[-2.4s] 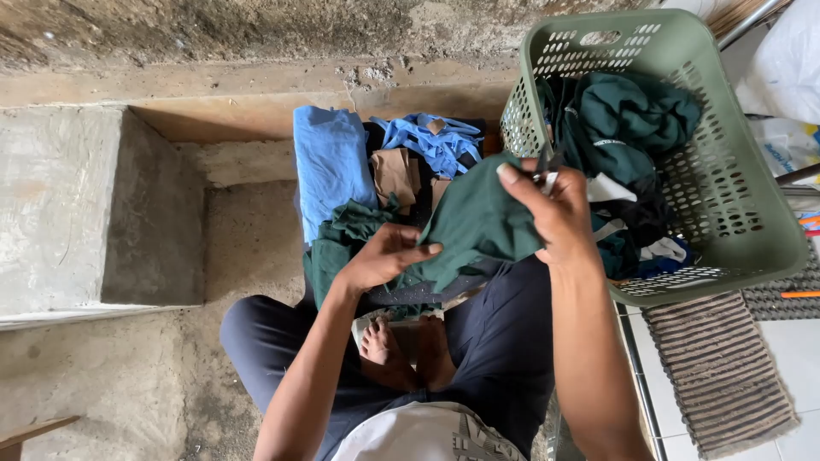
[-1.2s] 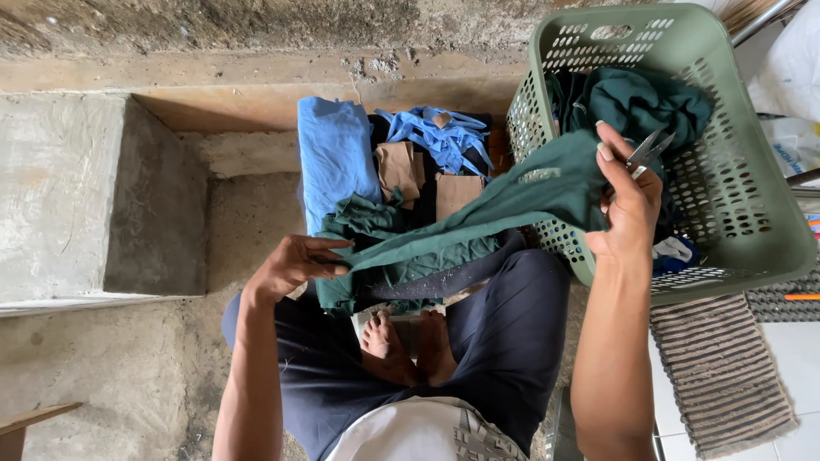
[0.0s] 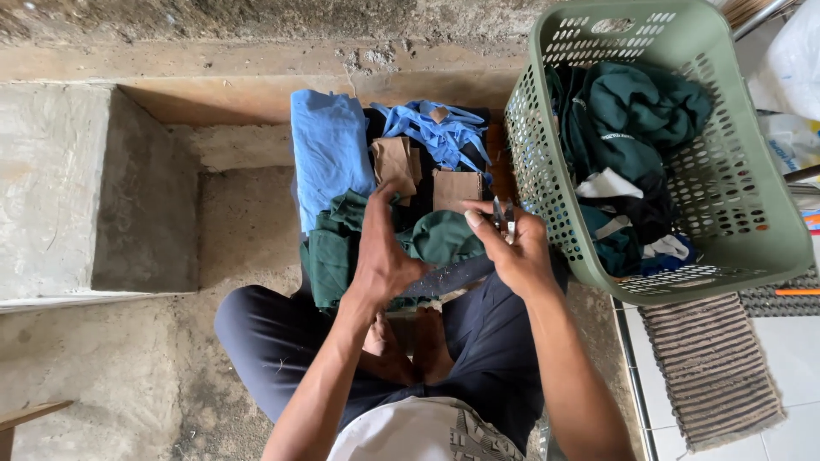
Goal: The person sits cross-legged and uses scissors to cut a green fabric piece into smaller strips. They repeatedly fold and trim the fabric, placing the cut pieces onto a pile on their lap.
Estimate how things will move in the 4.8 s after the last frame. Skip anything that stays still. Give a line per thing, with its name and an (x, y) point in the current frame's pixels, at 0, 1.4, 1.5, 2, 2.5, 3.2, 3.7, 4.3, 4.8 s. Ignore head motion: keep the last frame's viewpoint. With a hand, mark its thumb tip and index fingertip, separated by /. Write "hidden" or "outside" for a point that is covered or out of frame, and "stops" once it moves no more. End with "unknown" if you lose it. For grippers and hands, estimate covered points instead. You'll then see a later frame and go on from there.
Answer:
dark green fabric piece: (443, 237) (420, 209) (418, 212) (423, 220) (411, 218) (413, 223) (428, 205) (453, 182) (453, 197)
small metal snip scissors: (504, 220) (522, 213) (515, 213) (500, 223) (497, 214) (469, 252) (509, 225) (491, 219) (524, 215)
left hand: (426, 248)/(404, 183) (405, 165)/(416, 175) (413, 157)/(424, 193) (421, 187)/(422, 208) (399, 196)/(373, 229) (393, 203)/(410, 213) (376, 165)/(394, 180) (450, 234)/(435, 219) (425, 207)/(433, 221)
right hand: (467, 222)/(464, 208) (482, 221)/(488, 224) (477, 245)/(483, 230) (466, 239)/(475, 244) (474, 215)/(484, 216) (462, 226)/(473, 244) (451, 238)/(470, 248) (446, 201)/(455, 218) (478, 207)/(482, 169)

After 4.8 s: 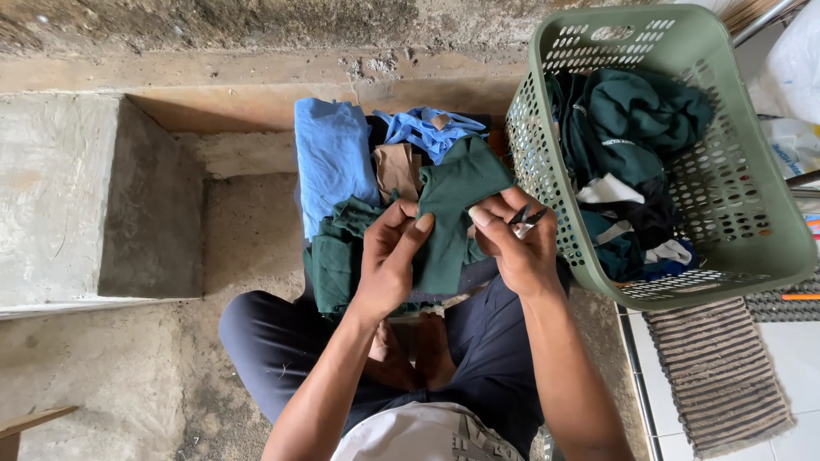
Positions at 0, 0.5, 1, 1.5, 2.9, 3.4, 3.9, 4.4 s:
dark green fabric piece: (455, 205) (466, 200) (457, 214) (438, 234) (444, 241) stops
small metal snip scissors: (525, 223) (527, 237) (529, 245) (530, 239) (507, 252) stops
left hand: (426, 215)/(434, 229) (456, 243)/(419, 218) (453, 240)/(463, 205) (454, 257)/(462, 209) (455, 273)/(461, 221) (465, 278)/(471, 224) stops
right hand: (479, 215)/(483, 177) (470, 239)/(483, 188) (467, 253)/(468, 217) (468, 247)/(474, 239) (497, 242)/(523, 285) (493, 245)/(514, 282) (489, 244)/(518, 283) (493, 246)/(508, 277)

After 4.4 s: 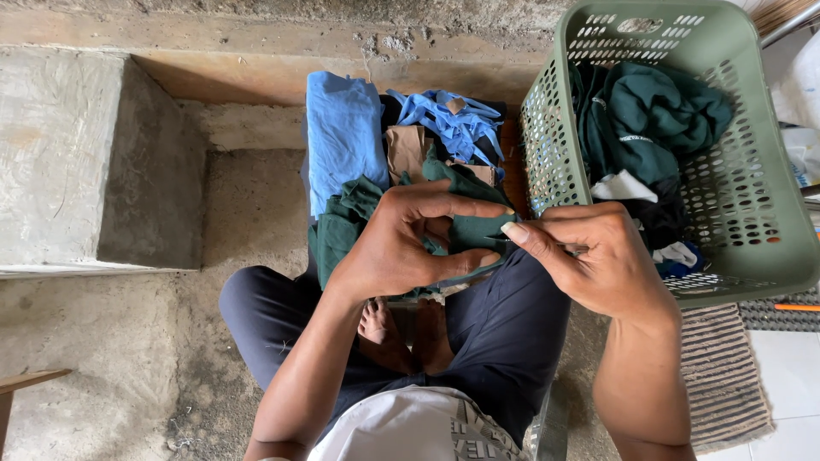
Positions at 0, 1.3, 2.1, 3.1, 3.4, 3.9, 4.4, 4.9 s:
left hand: (492, 261)/(503, 204) (496, 262)/(502, 213) (504, 260)/(514, 208) (505, 262)/(515, 207) (505, 261)/(515, 209) (503, 260)/(523, 204) (504, 263)/(527, 206) (513, 263)/(528, 199)
right hand: (516, 231)/(528, 264) (505, 231)/(543, 270) (506, 229)/(572, 264) (505, 228)/(575, 261) (507, 229)/(570, 267) (503, 233)/(572, 267) (503, 229)/(575, 262) (511, 228)/(580, 268)

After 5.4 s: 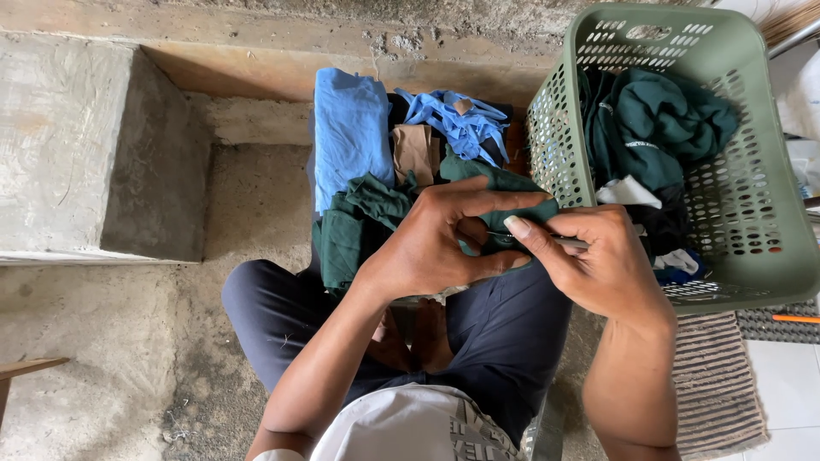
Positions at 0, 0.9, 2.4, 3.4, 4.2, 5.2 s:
dark green fabric piece: (497, 216) (478, 205) (502, 160) (536, 198) (443, 245) (504, 209)
small metal snip scissors: (538, 239) (550, 240) (677, 140) (783, 171) (522, 193) (650, 167)
left hand: (519, 261)/(545, 201) (507, 242)/(519, 171) (478, 105)/(476, 142) (439, 183)/(428, 195) (475, 201)/(467, 215) (482, 224)/(476, 199)
right hand: (516, 227)/(586, 268) (512, 248)/(522, 242) (646, 136)/(647, 161) (788, 169)/(744, 188) (479, 214)/(484, 212) (596, 172)/(604, 172)

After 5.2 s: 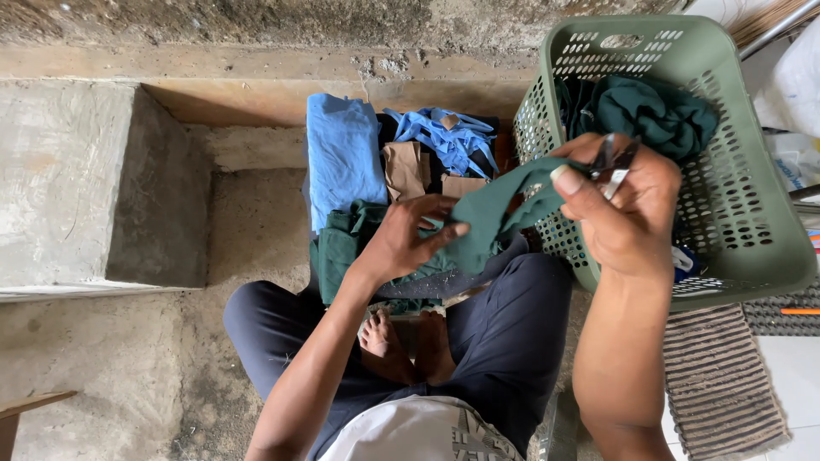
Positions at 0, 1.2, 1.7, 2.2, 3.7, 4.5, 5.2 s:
dark green fabric piece: (484, 215) (433, 161) (448, 236) (443, 241) (437, 248) (441, 255) (441, 256)
small metal snip scissors: (614, 166) (670, 142) (538, 191) (545, 186) (509, 231) (506, 244) (522, 245)
left hand: (465, 230)/(460, 207) (313, 122)/(316, 129) (450, 213)/(454, 176) (459, 216)/(460, 202) (470, 236)/(487, 196) (453, 251)/(465, 205) (464, 263)/(480, 218)
right hand: (564, 174)/(572, 174) (618, 153)/(624, 154) (494, 213)/(501, 215) (508, 213)/(515, 199) (470, 248)/(471, 223) (526, 243)/(494, 270) (505, 238)/(496, 257)

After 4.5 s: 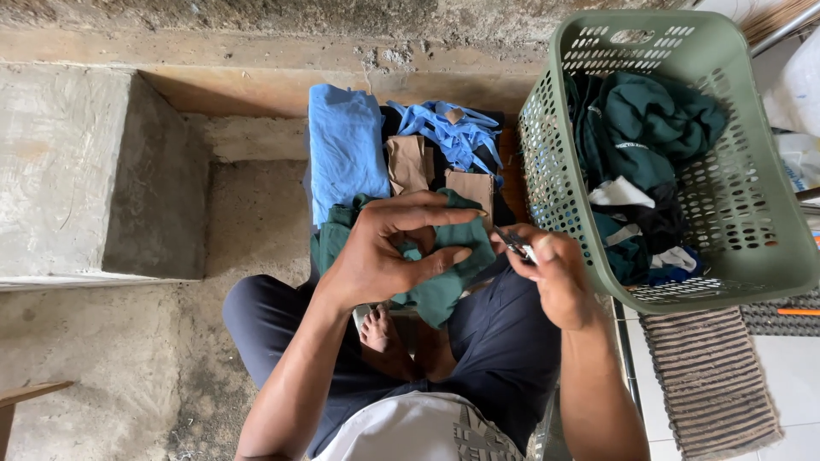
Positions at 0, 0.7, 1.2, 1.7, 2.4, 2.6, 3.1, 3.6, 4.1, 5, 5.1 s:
small metal snip scissors: (516, 245) (533, 246) stops
left hand: (464, 252)/(478, 205) (474, 265)/(493, 218) (468, 259)/(487, 216) (466, 260)/(483, 219) (468, 262)/(485, 221) (470, 264)/(486, 223) (467, 266)/(484, 225) (470, 267)/(486, 224) (475, 268)/(490, 222) stops
right hand: (538, 244)/(503, 271) (516, 239)/(506, 258) (504, 238)/(491, 244) (507, 239)/(501, 258) (503, 239)/(499, 261) (499, 239)/(497, 261) (497, 236)/(486, 249) (509, 240)/(505, 261) (498, 237)/(507, 269) (501, 238)/(492, 258) (498, 240)/(500, 267)

